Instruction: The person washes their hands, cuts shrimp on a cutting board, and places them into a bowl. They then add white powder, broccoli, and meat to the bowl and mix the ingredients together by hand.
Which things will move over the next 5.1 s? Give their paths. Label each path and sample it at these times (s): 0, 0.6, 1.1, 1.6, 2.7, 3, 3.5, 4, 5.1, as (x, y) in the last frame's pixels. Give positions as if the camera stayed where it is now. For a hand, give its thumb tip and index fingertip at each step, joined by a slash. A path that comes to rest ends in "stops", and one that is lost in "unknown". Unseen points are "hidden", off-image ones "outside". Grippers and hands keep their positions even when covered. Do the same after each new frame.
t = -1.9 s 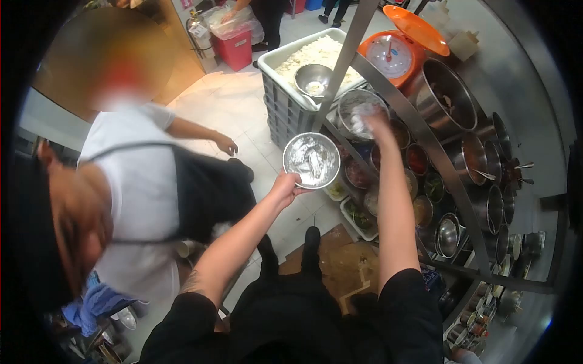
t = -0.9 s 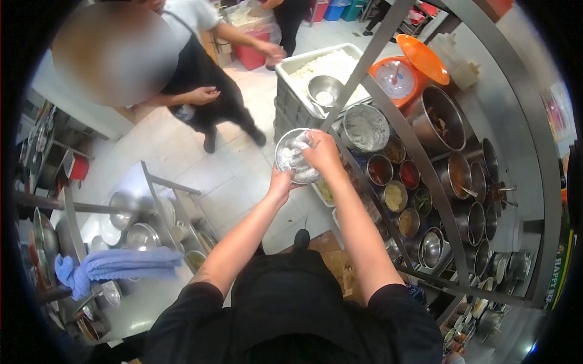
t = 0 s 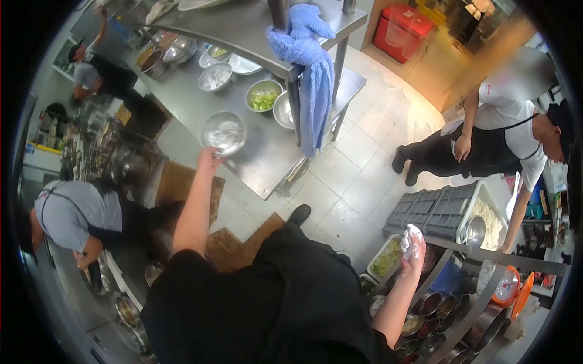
steel bowl of powder-coated shrimp: (224, 134) (195, 109) (195, 109) (195, 109) hidden hidden hidden hidden hidden
steel bowl of white powder-coated pieces: (216, 77) (216, 77) (223, 87) hidden hidden hidden hidden hidden (230, 113)
empty steel bowl: (286, 110) (286, 110) (286, 110) (310, 100) (387, 267) (365, 304) (306, 280) (333, 265) (291, 102)
steel bowl with broccoli: hidden hidden hidden hidden hidden hidden (354, 304) (360, 288) (342, 283)
left hand: (215, 149)/(217, 145) (217, 87)/(224, 91) (226, 94)/(231, 97) (284, 89)/(285, 79) (383, 250)/(384, 250) (371, 287)/(370, 286) (347, 283)/(345, 280) (363, 283)/(361, 281) (350, 277)/(349, 273)
right hand: (410, 233)/(410, 226) (397, 229)/(398, 224) (391, 234)/(392, 229) (398, 239)/(399, 234) (382, 301)/(383, 305) (355, 318)/(354, 322) (298, 266)/(294, 265) (328, 252)/(325, 253) (330, 98)/(327, 107)

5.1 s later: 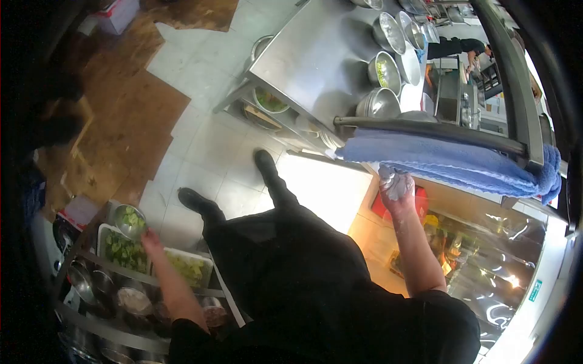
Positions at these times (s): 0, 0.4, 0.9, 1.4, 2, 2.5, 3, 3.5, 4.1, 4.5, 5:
steel bowl with broccoli: (130, 221) (129, 222) (126, 207) (134, 219) (124, 226) (126, 218) (122, 221) (118, 224) (110, 223) (102, 277) outside
handful of broccoli florets: hidden hidden hidden hidden hidden hidden hidden hidden (114, 239) (112, 280) outside
left hand: (141, 230)/(145, 226) (141, 232)/(143, 231) (134, 244)/(132, 246) (135, 238)/(130, 246) (126, 241)/(127, 246) (119, 236)/(115, 248) (128, 250)/(127, 256) (123, 240)/(119, 244) (116, 233)/(111, 240) (117, 274)/(104, 274) outside
right hand: (406, 167)/(394, 163) (228, 178)/(226, 181) (141, 198)/(138, 193) (149, 209)/(145, 205) (138, 218)/(133, 211) (145, 206)/(140, 201) (139, 213)/(136, 208) (135, 213)/(129, 207) (132, 209)/(128, 205) (122, 242)/(115, 234) unknown

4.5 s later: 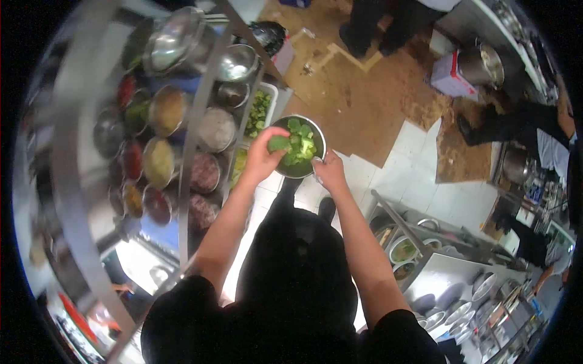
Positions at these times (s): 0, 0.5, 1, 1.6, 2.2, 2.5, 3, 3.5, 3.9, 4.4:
steel bowl with broccoli: (297, 146) (137, 312) (66, 317) (69, 318) (359, 241) (357, 282) (325, 358) (397, 362) (430, 344) (441, 340)
handful of broccoli florets: (278, 144) (190, 347) (175, 349) (172, 335) (274, 164) hidden hidden hidden hidden hidden
left hand: (284, 151)/(286, 136) (191, 350)/(177, 339) (177, 351)/(167, 344) (174, 336)/(165, 327) (268, 158)/(268, 157) (268, 157)/(257, 151) (339, 319)/(345, 314) (345, 358)/(347, 356) (398, 355)/(406, 356) (404, 355)/(406, 354)
right hand: (313, 159)/(315, 147) (128, 348)/(102, 314) unknown

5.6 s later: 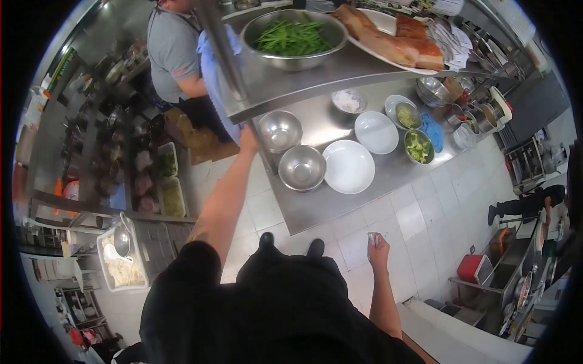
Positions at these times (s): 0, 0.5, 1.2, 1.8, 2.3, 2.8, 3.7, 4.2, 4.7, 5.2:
steel mixing bowl: (279, 131) (265, 127) (209, 170) (174, 183) (161, 184) (158, 168) (60, 197) (61, 202) (61, 197) (156, 148)
portion of raw red meat: hidden hidden (147, 208) (147, 208) (142, 193) (142, 154) (48, 180) (70, 161) (95, 144) (122, 129)
left hand: (266, 133)/(255, 129) (252, 126)/(254, 122) (158, 184)/(159, 185) (141, 214)/(142, 215) (131, 200)/(130, 199) (148, 162)/(144, 153) (49, 186)/(45, 187) unknown
right hand: (370, 238)/(370, 236) (258, 222)/(260, 218) (209, 175)/(213, 175) (176, 176)/(177, 174) (162, 177)/(164, 175) (155, 157)/(158, 157) (52, 175)/(56, 176) unknown

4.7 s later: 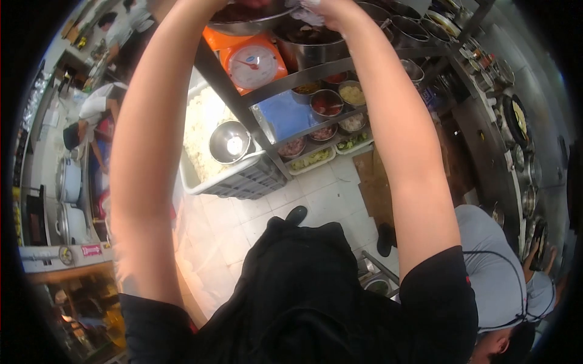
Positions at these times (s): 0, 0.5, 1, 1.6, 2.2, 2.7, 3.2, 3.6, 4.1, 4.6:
steel mixing bowl: (251, 15) (367, 183) (367, 192) (342, 216) (340, 198) (330, 272) (279, 338) (261, 326) (238, 276) (258, 265)
portion of raw red meat: (366, 140) (395, 180) (390, 195) (353, 212) (350, 191) (335, 296) (265, 359) (244, 342) (208, 294) (227, 275)
left hand: outside (392, 165)/(401, 170) (392, 183)/(403, 180) (302, 129)/(304, 126) (349, 160)/(355, 159) (325, 296)/(342, 303) (260, 353)/(265, 362) (238, 336)/(251, 348) (199, 285)/(212, 275) (218, 274)/(233, 257)
right hand: outside/(288, 4) (393, 199)/(393, 193) (391, 212)/(393, 206) (360, 227)/(364, 223) (357, 214)/(367, 202) (325, 305)/(341, 303) (263, 362)/(274, 362) (243, 349)/(254, 348) (226, 309)/(234, 303) (264, 218)/(269, 222)

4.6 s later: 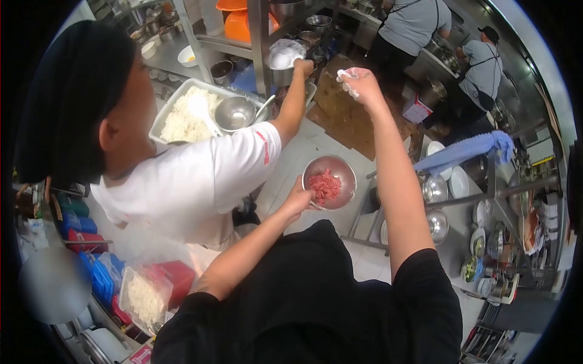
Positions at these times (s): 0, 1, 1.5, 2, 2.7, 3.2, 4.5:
steel mixing bowl: (329, 182) (306, 120) (299, 93) (334, 96) (393, 212) (422, 291) (445, 330)
portion of raw red meat: (324, 186) (306, 122) (300, 96) (323, 96) (392, 205) (417, 291) (444, 324)
left hand: (314, 196)/(313, 175) (306, 132)/(290, 126) (300, 104)/(285, 100) (327, 108)/(321, 96) (378, 216)/(387, 204) (410, 292)/(421, 281) (440, 325)/(445, 323)
right hand: (339, 75)/(340, 81) (256, 65)/(250, 62) (282, 64)/(278, 61) (330, 105)/(326, 90) (387, 214)/(390, 204) (415, 295)/(422, 287) (441, 324)/(445, 322)

